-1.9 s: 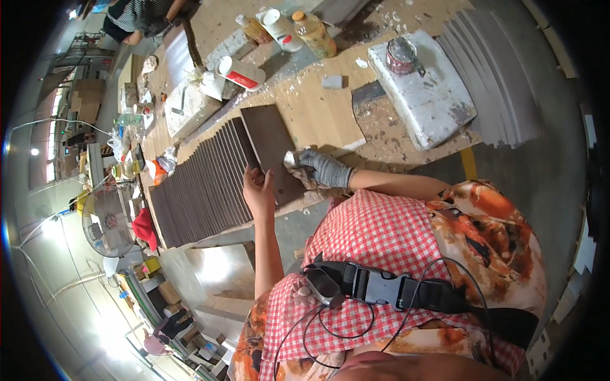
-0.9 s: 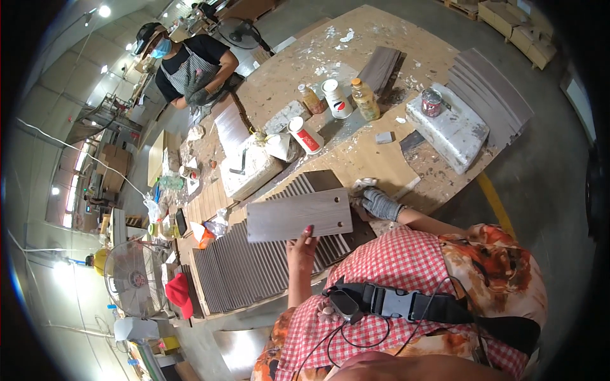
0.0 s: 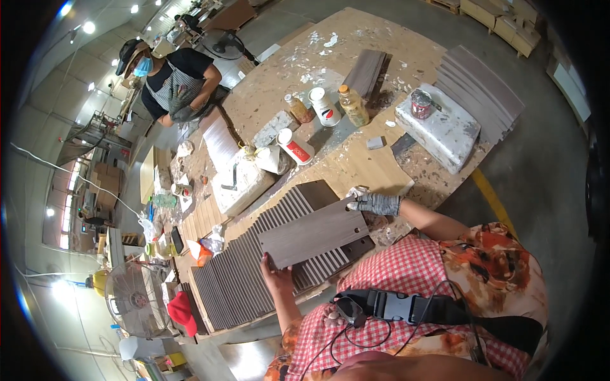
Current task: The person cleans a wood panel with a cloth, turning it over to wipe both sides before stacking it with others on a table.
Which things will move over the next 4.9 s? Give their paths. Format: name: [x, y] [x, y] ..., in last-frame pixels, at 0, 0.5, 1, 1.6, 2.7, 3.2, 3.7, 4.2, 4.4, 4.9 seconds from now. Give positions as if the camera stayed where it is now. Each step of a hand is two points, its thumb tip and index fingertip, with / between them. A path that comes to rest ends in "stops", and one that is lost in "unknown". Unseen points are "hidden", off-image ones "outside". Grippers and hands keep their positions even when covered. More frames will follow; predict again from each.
small grey sanding block: [376, 143] [376, 143] [376, 142] [372, 212] [374, 213] [372, 211] [371, 191] [318, 203] [303, 216] [256, 259]
left hand: [263, 259]/[268, 253] [273, 260]/[284, 263] [276, 257]/[287, 264] [279, 258]/[287, 263] [278, 257]/[286, 265] [278, 259]/[285, 262] [278, 263]/[285, 263] [288, 260]/[286, 261] [289, 260]/[286, 262] [293, 262]/[290, 264]
right hand: [348, 208]/[353, 211] [348, 198]/[350, 184] [380, 148]/[375, 136] [379, 220]/[371, 203] [383, 220]/[372, 206] [375, 223]/[371, 206] [378, 196]/[374, 185] [330, 205]/[318, 191] [316, 217]/[304, 205] [270, 257]/[260, 247]

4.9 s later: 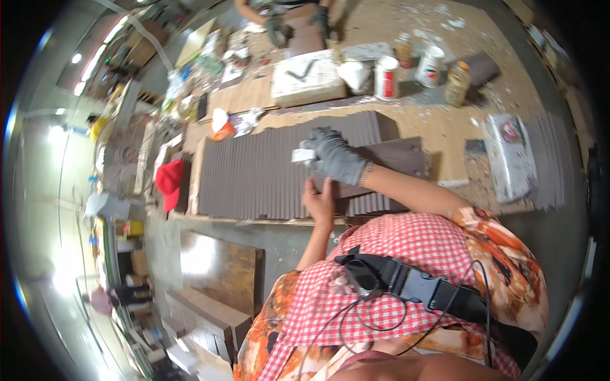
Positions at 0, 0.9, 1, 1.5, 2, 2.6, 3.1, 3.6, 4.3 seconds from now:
grey-brown wood panel: [370, 167] [366, 169] [366, 168] [362, 168] [360, 173] [368, 163] [366, 167] [364, 166] [367, 154]
small grey sanding block: [303, 155] [428, 134] [441, 136] [441, 133] [386, 147] [322, 159] [442, 137] [468, 158] [468, 158]
left hand: [326, 180]/[321, 181] [321, 178]/[320, 180] [320, 178]/[319, 179] [318, 178]/[316, 179] [322, 179]/[318, 180] [318, 181]/[315, 179] [320, 179]/[318, 177] [301, 181]/[309, 181] [286, 174]/[301, 161]
right hand: [313, 162]/[307, 147] [420, 143]/[427, 132] [432, 142]/[439, 135] [434, 146]/[434, 128] [381, 155]/[374, 138] [323, 167]/[316, 153] [438, 147]/[438, 135] [428, 152]/[427, 141] [421, 148]/[423, 137]

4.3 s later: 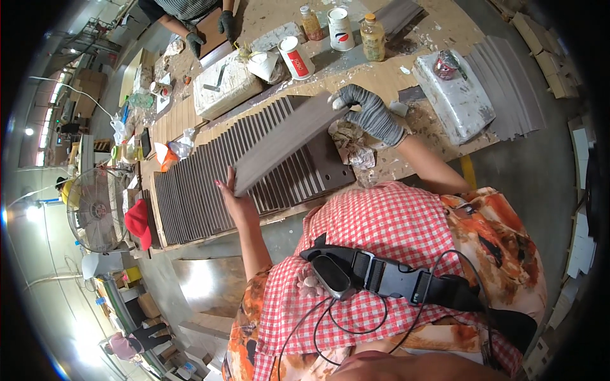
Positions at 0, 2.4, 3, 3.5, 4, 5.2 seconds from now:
stained white cloth: [343, 130] [299, 144] [287, 116] [267, 126] [285, 110] [346, 118]
left hand: [219, 184]/[232, 167] [251, 176]/[254, 171] [256, 170]/[262, 164] [254, 171]/[259, 167] [249, 171]/[254, 166] [249, 150]/[247, 146]
right hand: [341, 115]/[338, 104] [307, 149]/[300, 138] [293, 126]/[289, 128] [273, 142]/[267, 130] [292, 128]/[284, 120] [286, 59]/[291, 35]

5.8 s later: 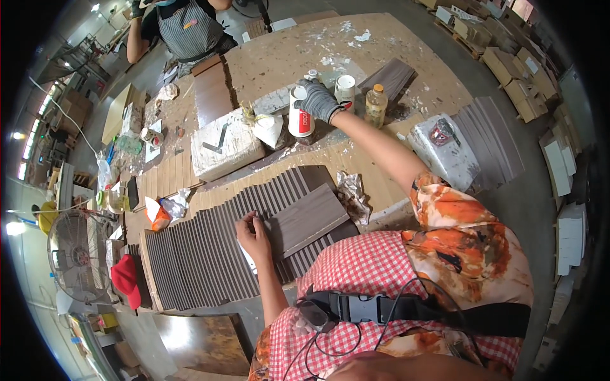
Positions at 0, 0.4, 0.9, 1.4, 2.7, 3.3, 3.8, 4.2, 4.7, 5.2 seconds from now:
red and white paper cup: [301, 112] [300, 121] [307, 118] [306, 124] stops
small red tin can: [440, 132] [440, 132] [440, 132] [440, 132] [435, 127] [465, 137] [464, 142] stops
thin metal blade: [451, 131] [451, 131] [451, 131] [451, 131] hidden hidden hidden hidden hidden [331, 175]
small round cap of filler: hidden hidden hidden hidden hidden [434, 135] [421, 136] [410, 137] [309, 210] [294, 208]
left hand: [254, 219]/[253, 216] [252, 220]/[251, 217] [253, 219]/[252, 216] [252, 219]/[251, 216] [252, 217]/[256, 212] [246, 217]/[253, 213] [257, 216]/[260, 212] [257, 218]/[261, 212] [301, 208]/[314, 210] [283, 210]/[294, 201]
right hand: [295, 104]/[299, 84] [288, 114]/[289, 95] [286, 118]/[295, 95] [299, 121]/[300, 100] [431, 128]/[446, 117] [460, 135]/[468, 136] [433, 137]/[438, 137] [406, 136]/[403, 131] [319, 210]/[311, 195] [332, 187]/[327, 180]

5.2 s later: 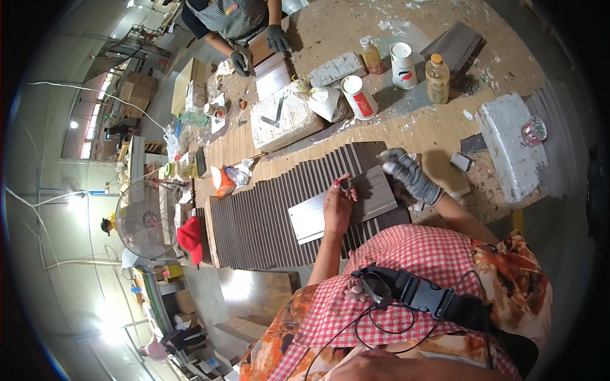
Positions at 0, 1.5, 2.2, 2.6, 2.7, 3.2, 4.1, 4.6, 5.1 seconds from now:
thin metal blade: [380, 155] [371, 221] [371, 225] [388, 188] [389, 181] [389, 172] [390, 171] [389, 171] [392, 166]
small round cap of filler: [345, 185] [360, 212] [365, 213] [339, 197] [336, 199] [337, 201] stops
left hand: [335, 185]/[348, 177] [349, 197]/[365, 198] [359, 201]/[370, 201] [331, 185]/[345, 186] [327, 187]/[342, 188] [326, 191]/[343, 193] stops
right hand: [385, 166]/[381, 158] [380, 216]/[380, 206] [383, 222]/[383, 212] [400, 195]/[396, 186] [400, 186]/[398, 178] [393, 176]/[394, 169] [393, 174]/[394, 167] [393, 168]/[396, 173] [398, 166]/[399, 166]

